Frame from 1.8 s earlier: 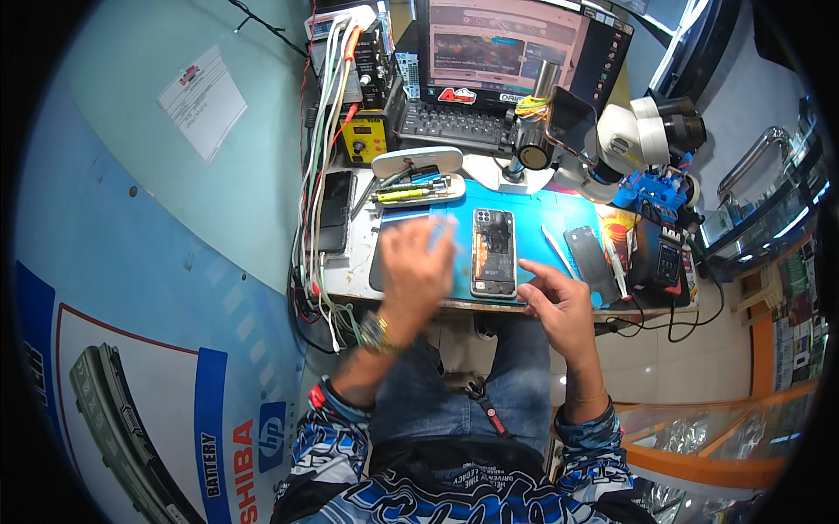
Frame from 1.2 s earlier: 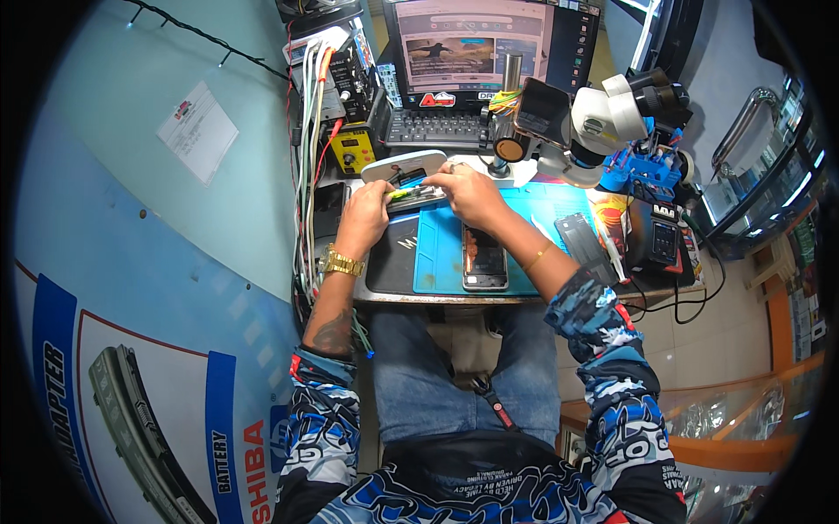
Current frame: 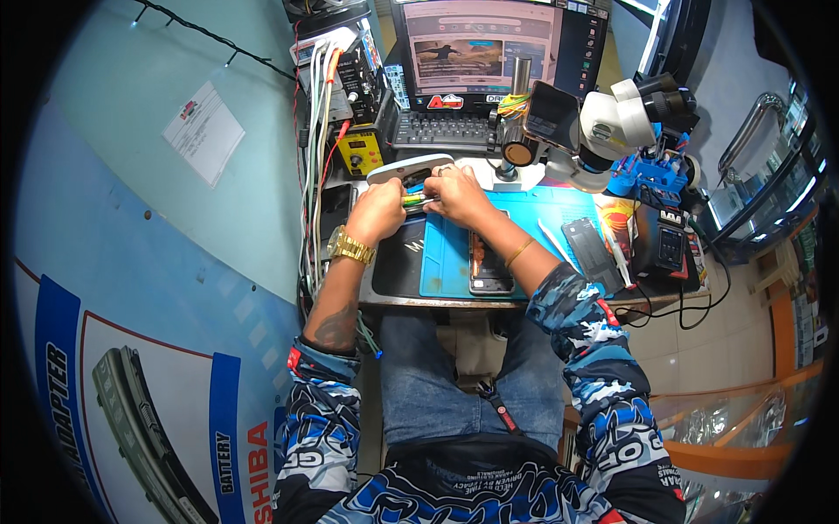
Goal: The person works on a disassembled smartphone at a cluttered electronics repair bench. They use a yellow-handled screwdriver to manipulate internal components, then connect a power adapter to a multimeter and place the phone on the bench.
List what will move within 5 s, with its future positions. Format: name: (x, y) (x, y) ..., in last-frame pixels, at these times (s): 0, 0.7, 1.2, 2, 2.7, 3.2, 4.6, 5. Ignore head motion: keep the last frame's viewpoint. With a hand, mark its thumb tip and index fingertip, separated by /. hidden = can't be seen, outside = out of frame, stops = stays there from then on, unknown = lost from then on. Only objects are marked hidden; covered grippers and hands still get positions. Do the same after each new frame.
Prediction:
yellow-handled precision screwdriver: (413, 199) (427, 196) (533, 229) (519, 250) (525, 256) (521, 260) (532, 266) (529, 267)
left hand: (397, 200)/(397, 197) (404, 196)/(401, 197) (470, 254)/(471, 239) (464, 271)/(468, 263) (443, 260)/(458, 261) (451, 265)/(470, 275) (481, 300)/(492, 287) (481, 301)/(493, 286)
right hand: (428, 209)/(429, 195) (454, 195)/(450, 194) (509, 248)/(508, 241) (511, 252)/(528, 209) (527, 258)/(550, 221) (519, 267)/(544, 226) (520, 276)/(521, 231) (519, 276)/(517, 237)

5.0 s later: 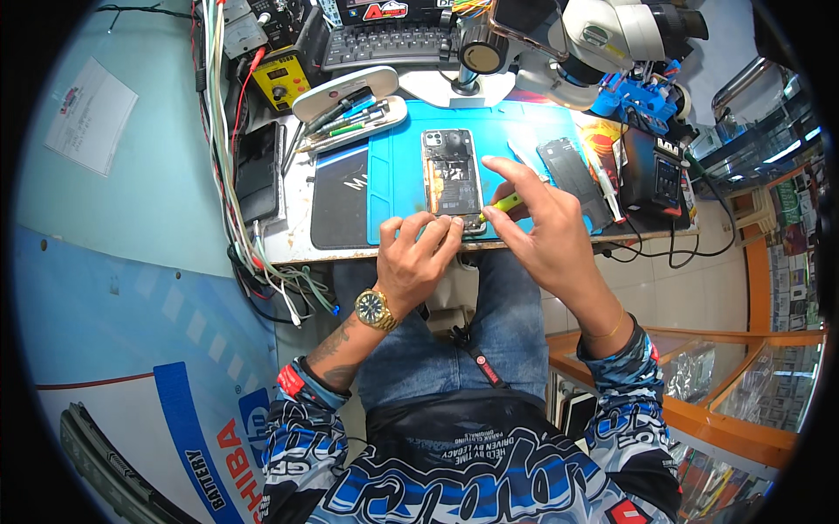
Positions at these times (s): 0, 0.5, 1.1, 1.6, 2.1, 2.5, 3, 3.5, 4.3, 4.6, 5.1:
yellow-handled precision screwdriver: (505, 204) (477, 206) (482, 200) (485, 195) (482, 199) (483, 192) (491, 193) (543, 187) (475, 207) (472, 193) (492, 196)
left hand: (445, 241)/(457, 224) (440, 248)/(451, 230) (438, 246)/(454, 227) (440, 247)/(454, 224) (445, 244)/(450, 222) (444, 243)/(451, 222) (442, 246)/(458, 219) (460, 245)/(473, 223) (425, 232)/(425, 219) (413, 218)/(416, 206) (395, 213)/(415, 211)
right hand: (491, 213)/(486, 164) (469, 216)/(478, 199) (466, 204)/(479, 193) (475, 199)/(479, 184) (471, 200)/(475, 184) (469, 198)/(473, 180) (485, 189)/(491, 176) (558, 180)/(553, 165) (484, 202)/(481, 190) (476, 191)/(474, 173) (496, 198)/(498, 176)

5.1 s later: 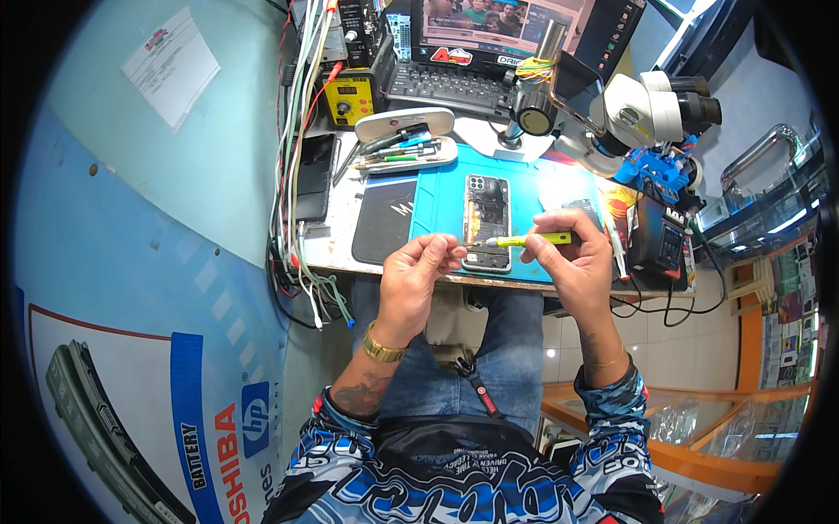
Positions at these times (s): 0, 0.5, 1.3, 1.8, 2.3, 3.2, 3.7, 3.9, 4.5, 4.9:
yellow-handled precision screwdriver: (526, 240) (526, 252) (522, 256) (514, 263) (527, 252) (495, 231) stops
left hand: (438, 241)/(454, 243) (449, 253)/(462, 256) (449, 260)/(461, 259) (441, 262)/(456, 260) (463, 291)/(462, 268) (479, 306)/(477, 266) (484, 310)/(473, 266) (482, 311)/(470, 268) (447, 282)/(431, 246) (474, 263)/(465, 232)
right hand: (529, 242)/(533, 224) (529, 255)/(533, 236) (529, 259)/(533, 241) (522, 266)/(528, 250) (532, 257)/(538, 234) (484, 238)/(485, 215) (482, 241)/(478, 221) (475, 238)/(477, 223) (471, 228)/(481, 218) (476, 231)/(485, 218)

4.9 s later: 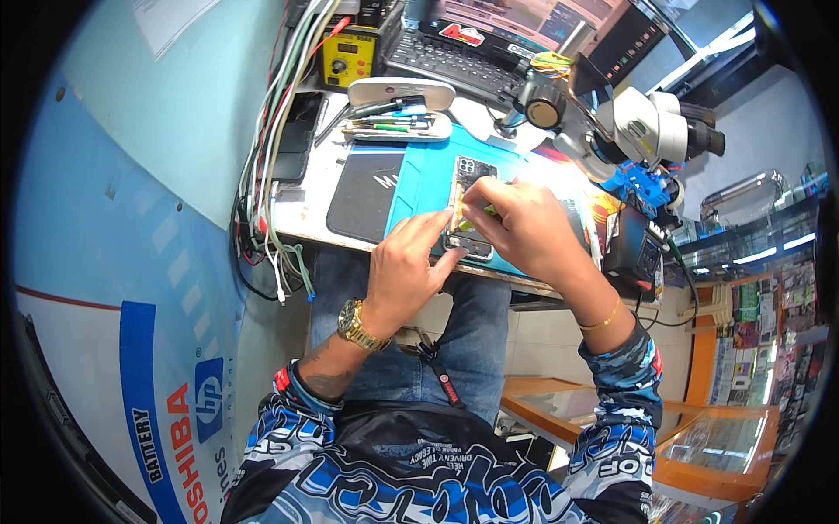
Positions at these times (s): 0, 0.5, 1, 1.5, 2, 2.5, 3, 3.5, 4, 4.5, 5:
yellow-handled precision screwdriver: (480, 216) (478, 210) (507, 234) (514, 234) (518, 239) (512, 253) (508, 260) (513, 253) (498, 242) (468, 225) (479, 227)
left hand: (454, 247)/(449, 214) (446, 235)/(449, 224) (455, 258)/(460, 248) (433, 233)/(441, 236) (419, 218)/(426, 221) (419, 239)/(429, 245) (419, 240)/(431, 246) (423, 245)/(437, 240) (436, 268)/(439, 244) (441, 272)/(441, 242) (443, 277)/(440, 243)
right hand: (465, 214)/(476, 202) (471, 202)/(477, 196) (510, 214)/(513, 227) (520, 223)/(520, 221) (525, 237)/(529, 226) (521, 257)/(530, 239) (511, 265)/(524, 246) (510, 262)/(528, 235) (490, 247)/(491, 218) (463, 225)/(467, 209) (473, 235)/(467, 209)

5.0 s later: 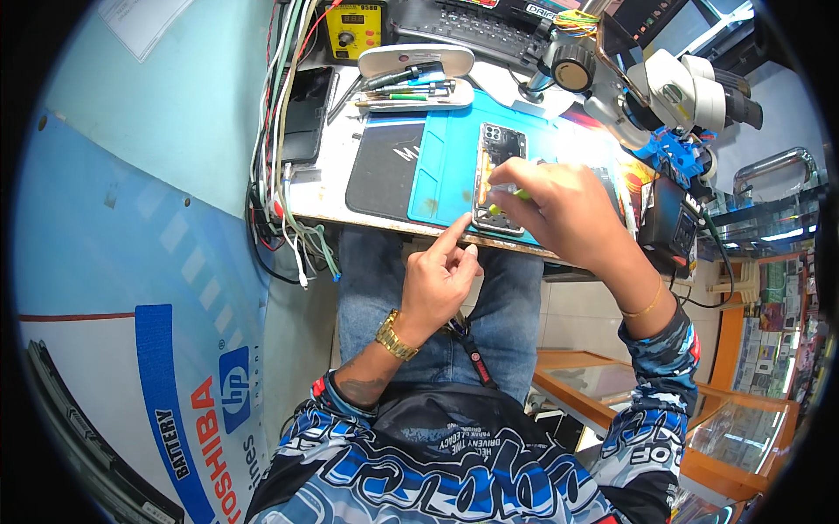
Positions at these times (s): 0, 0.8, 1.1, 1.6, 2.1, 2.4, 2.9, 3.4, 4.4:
yellow-handled precision screwdriver: (510, 199) (518, 203) (509, 195) (514, 195) (520, 195) (548, 203) (545, 200) (571, 213) (551, 212)
left hand: (473, 253)/(469, 217) (476, 260)/(467, 211) (473, 260)/(466, 212) (466, 257)/(454, 215) (469, 229)/(470, 201) (483, 236)/(484, 220) (475, 215)/(481, 211) (465, 209)/(476, 216) (484, 236)/(484, 216)
right hand: (504, 208)/(497, 181) (508, 205)/(506, 181) (496, 201)/(497, 180) (487, 197)/(491, 181) (512, 202)/(511, 175) (540, 198)/(537, 169) (548, 193)/(544, 170) (572, 218)/(581, 180) (542, 219)/(545, 183)

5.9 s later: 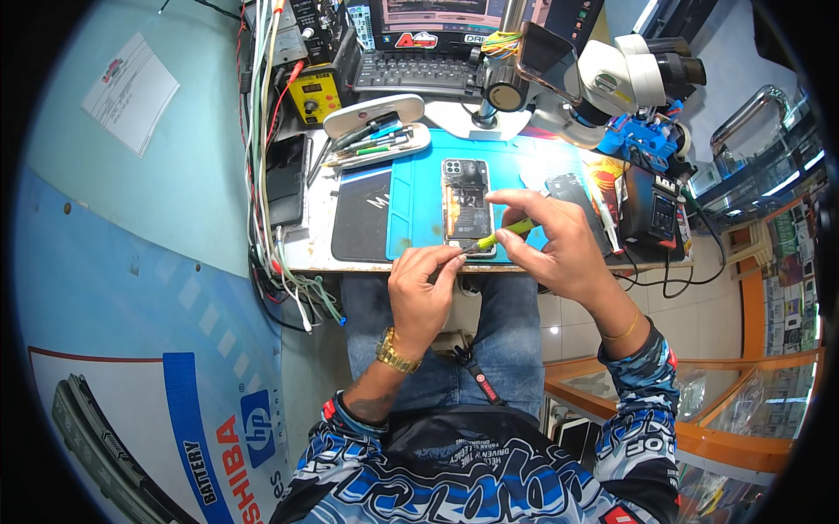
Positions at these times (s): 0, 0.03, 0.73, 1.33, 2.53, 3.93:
left hand: (458, 259)/(456, 251) (458, 259)/(456, 251) (460, 263)/(459, 253) (470, 266)/(454, 242) (462, 274)/(460, 261) (462, 247)/(463, 233)
right hand: (503, 235)/(491, 196) (504, 234)/(491, 196) (502, 237)/(493, 197) (503, 238)/(495, 200) (468, 229)/(481, 215) (514, 224)/(508, 213)

